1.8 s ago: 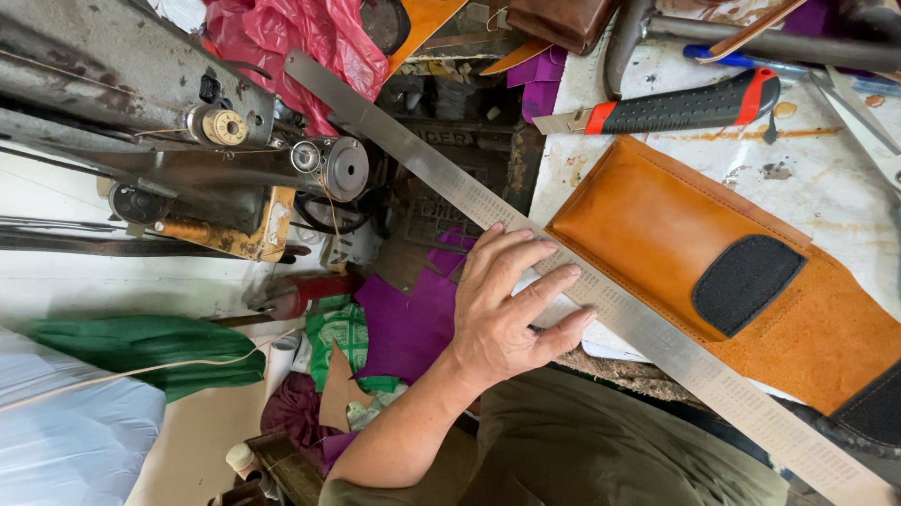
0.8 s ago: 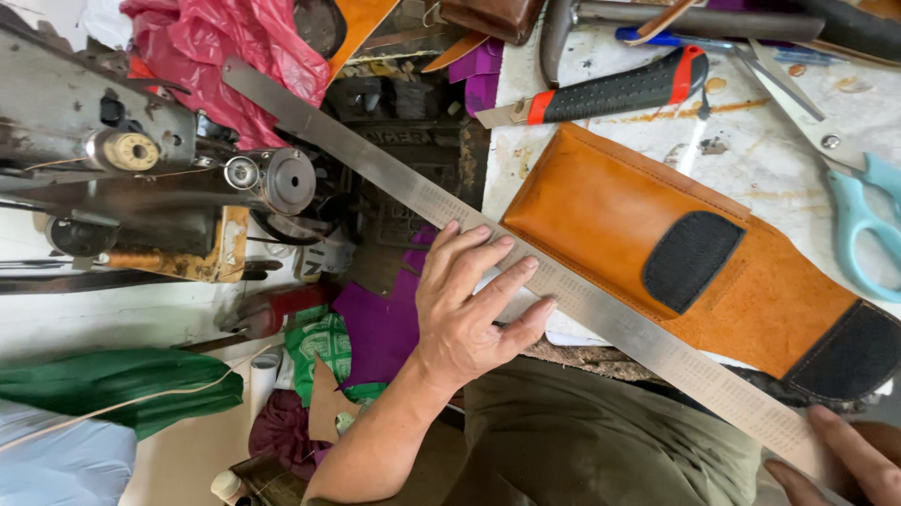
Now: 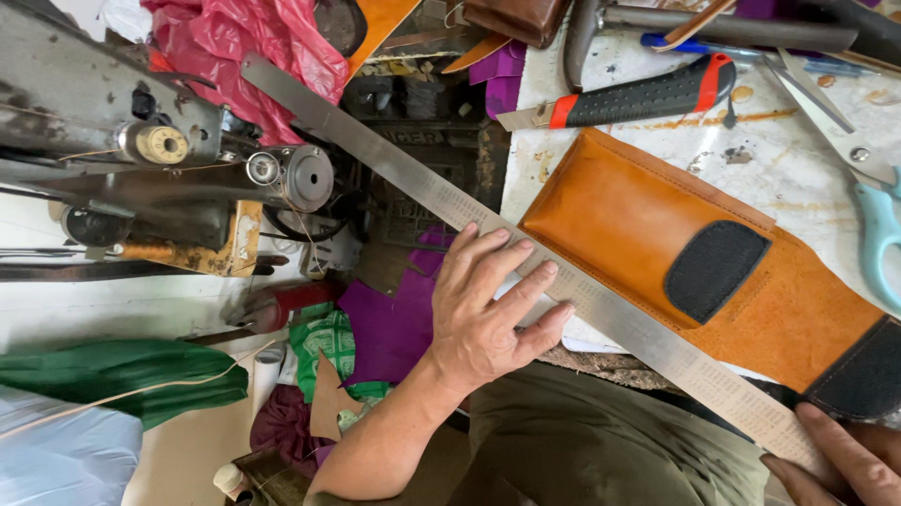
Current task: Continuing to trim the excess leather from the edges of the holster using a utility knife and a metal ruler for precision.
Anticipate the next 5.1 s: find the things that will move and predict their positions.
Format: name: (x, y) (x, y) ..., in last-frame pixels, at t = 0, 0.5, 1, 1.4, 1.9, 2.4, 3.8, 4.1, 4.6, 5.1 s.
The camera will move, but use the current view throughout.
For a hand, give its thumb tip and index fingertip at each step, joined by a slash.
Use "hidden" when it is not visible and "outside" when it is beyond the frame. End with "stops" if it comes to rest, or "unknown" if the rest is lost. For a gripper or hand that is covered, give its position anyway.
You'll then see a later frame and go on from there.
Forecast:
light blue scissors: (863, 164) (863, 164) (863, 164) (863, 164) (863, 164) (863, 164) (735, 39) (738, 25) (726, 25) (733, 25)
left hand: (571, 306)/(553, 268) (591, 368)/(580, 281) (620, 326)/(636, 320) (613, 324)/(647, 325) (623, 330)/(644, 325) (594, 323)/(630, 333) (603, 333)/(625, 336) (609, 331)/(630, 332) stops
right hand: (769, 458)/(807, 408) (797, 472)/(805, 408) unknown

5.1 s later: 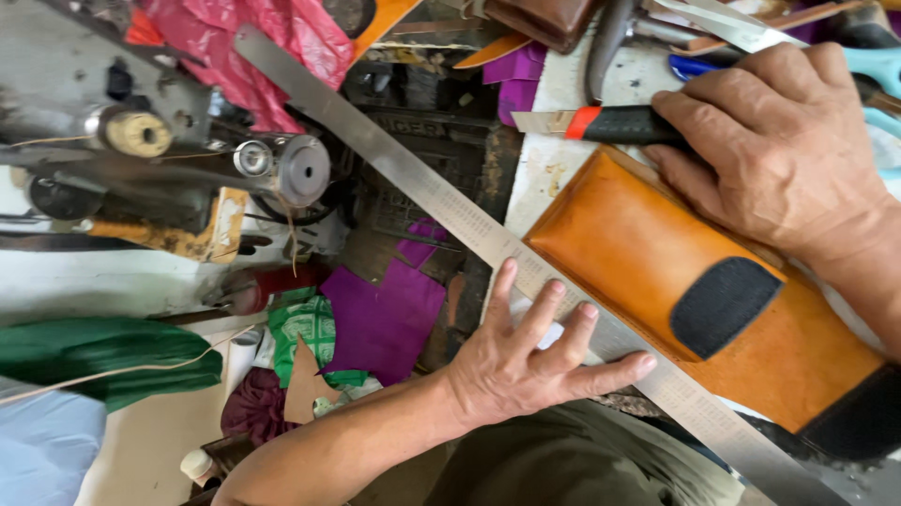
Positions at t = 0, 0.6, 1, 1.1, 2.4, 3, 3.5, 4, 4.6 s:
light blue scissors: (786, 42) (793, 42) (787, 39) (787, 37) (799, 46) (795, 21) stops
blue ballpoint pen: (690, 67) (690, 67) (690, 67) (690, 67) (690, 67) (752, 104) outside (832, 498) (819, 457)
left hand: (619, 354)/(646, 361) (633, 361)/(651, 360) (633, 363)/(650, 359) (634, 365)/(651, 360) (610, 349)/(638, 364) (627, 357)/(642, 363) (614, 342)/(647, 361) (597, 334)/(654, 357) (616, 344)/(659, 358)
right hand: (639, 145)/(660, 98) (642, 139)/(660, 97) (644, 137)/(662, 95) (645, 136)/(661, 94) (827, 81)/(877, 75) (792, 113)/(841, 114) outside (772, 453)/(779, 423) (742, 423)/(750, 402)

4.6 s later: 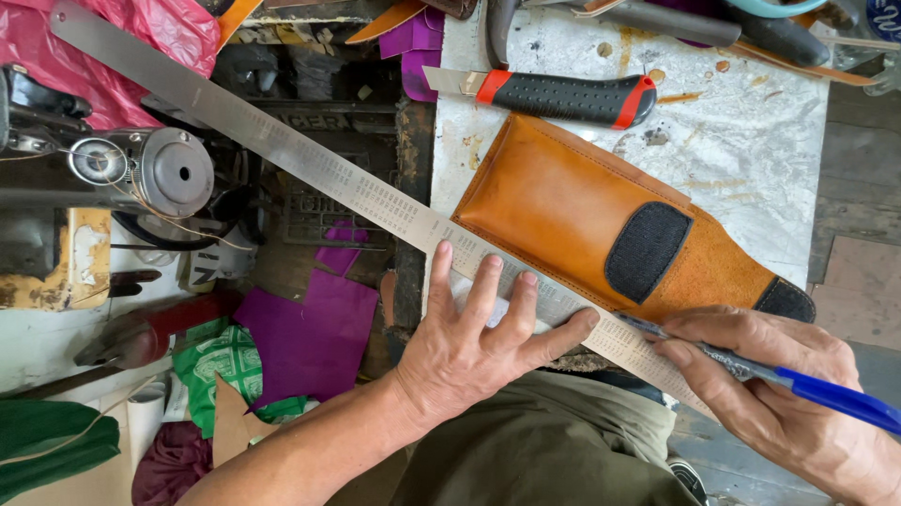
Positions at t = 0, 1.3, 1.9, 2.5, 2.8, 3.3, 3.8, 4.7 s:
red and black utility knife: (545, 96) (545, 96) (545, 96) (545, 96) (545, 96) (545, 96) (545, 96) (613, 88)
blue ballpoint pen: (753, 370) (795, 369) (517, 249) (512, 259) (524, 249) (730, 337) (684, 82) (621, 61)
left hand: (549, 308)/(592, 312) (530, 303)/(586, 314) (528, 301)/(575, 314) (532, 306)/(573, 311) (530, 302)/(576, 315) (513, 297)/(578, 314) (526, 308)/(578, 327) (571, 323)/(594, 317)
right hand: (670, 357)/(674, 336) (785, 320)/(770, 338) (482, 257)/(468, 230) (476, 261)/(465, 240) (488, 257)/(475, 237) (695, 354)/(642, 332) (675, 95)/(713, 81) (679, 109)/(623, 81)

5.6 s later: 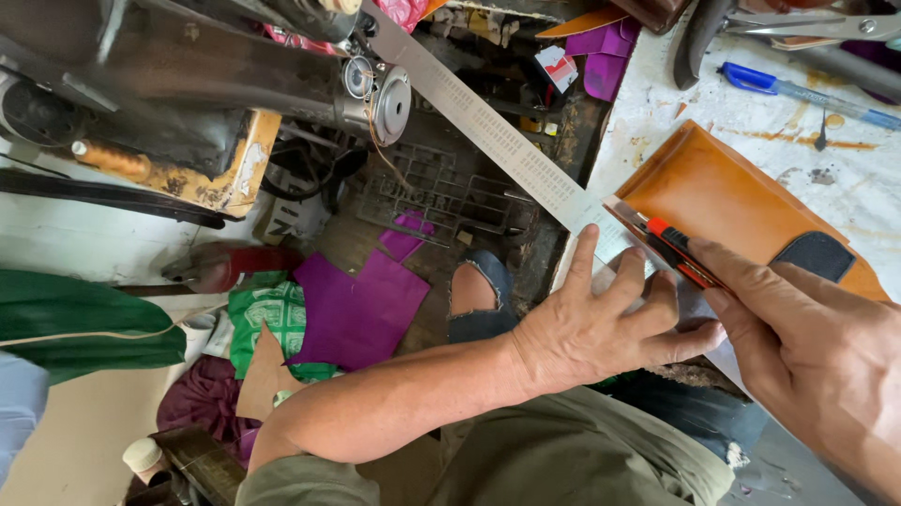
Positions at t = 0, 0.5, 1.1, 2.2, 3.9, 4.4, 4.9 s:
red and black utility knife: (704, 263) (692, 260) (702, 267) (750, 315) (834, 421) (830, 434) (819, 456)
left hand: (666, 307)/(722, 318) (665, 308)/(717, 318) (666, 313)/(723, 321) (676, 311)/(737, 323) (674, 308)/(741, 324) (681, 318)/(743, 324) (678, 306)/(748, 323)
right hand: (717, 291)/(701, 239) (711, 284)/(687, 238) (729, 319)/(696, 244) (781, 380)/(746, 302) (869, 479)/(837, 410) (873, 493)/(840, 429) (812, 445)/(785, 463)

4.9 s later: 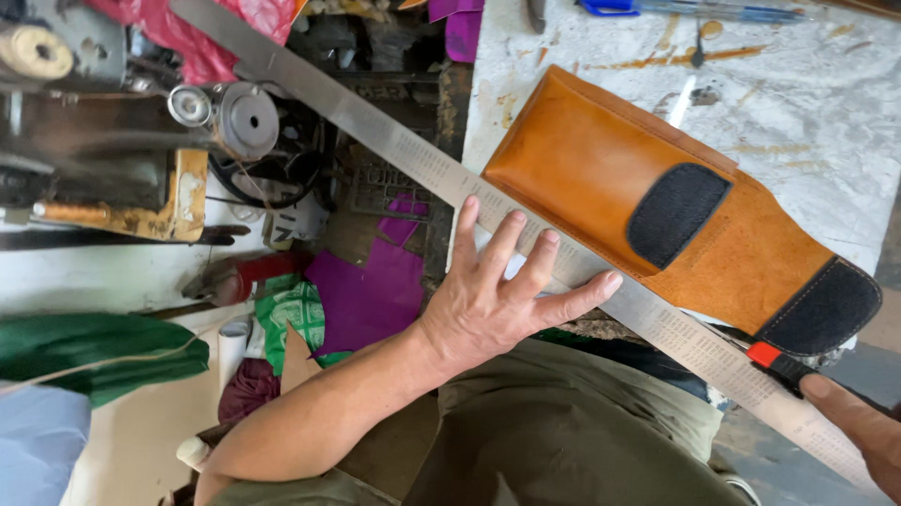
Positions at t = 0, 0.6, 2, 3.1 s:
red and black utility knife: (814, 387) (603, 263) (564, 226) (633, 232)
left hand: (572, 267)/(611, 280) (558, 254)/(589, 287) (542, 262)/(586, 271) (563, 266)/(581, 272)
right hand: (805, 376)/(781, 398) (628, 306)/(594, 245) (593, 267)/(555, 207) (692, 257)/(614, 221)

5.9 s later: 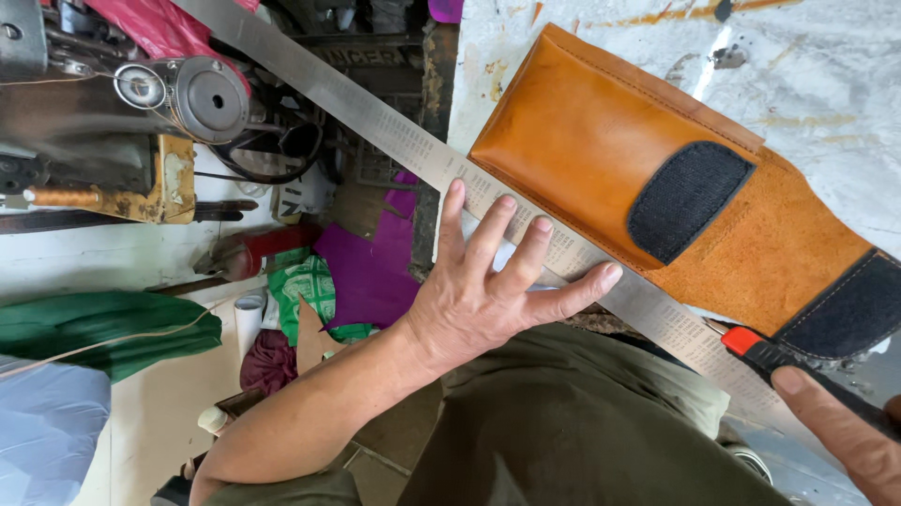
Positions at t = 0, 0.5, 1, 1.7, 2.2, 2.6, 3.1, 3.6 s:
long steel ruler: (504, 208) (505, 207) (506, 208) (487, 211) (481, 213) (486, 212) (495, 211) (494, 216)
red and black utility knife: (797, 375) (837, 384) (796, 365) (531, 225) (522, 217) (556, 221) (625, 239) (674, 294)
left hand: (604, 274)/(613, 270) (596, 266)/(603, 272) (569, 246)/(595, 278) (538, 254)/(561, 271) (527, 259)/(545, 268) (531, 257)/(570, 272) (563, 269)/(575, 280) (542, 259)/(582, 279)
right hand: (797, 444)/(787, 370) (818, 367)/(776, 376) (820, 433)/(794, 355) (552, 254)/(524, 202) (542, 243)/(509, 198) (580, 275)/(541, 210) (670, 309)/(616, 245) (712, 360)/(674, 276)

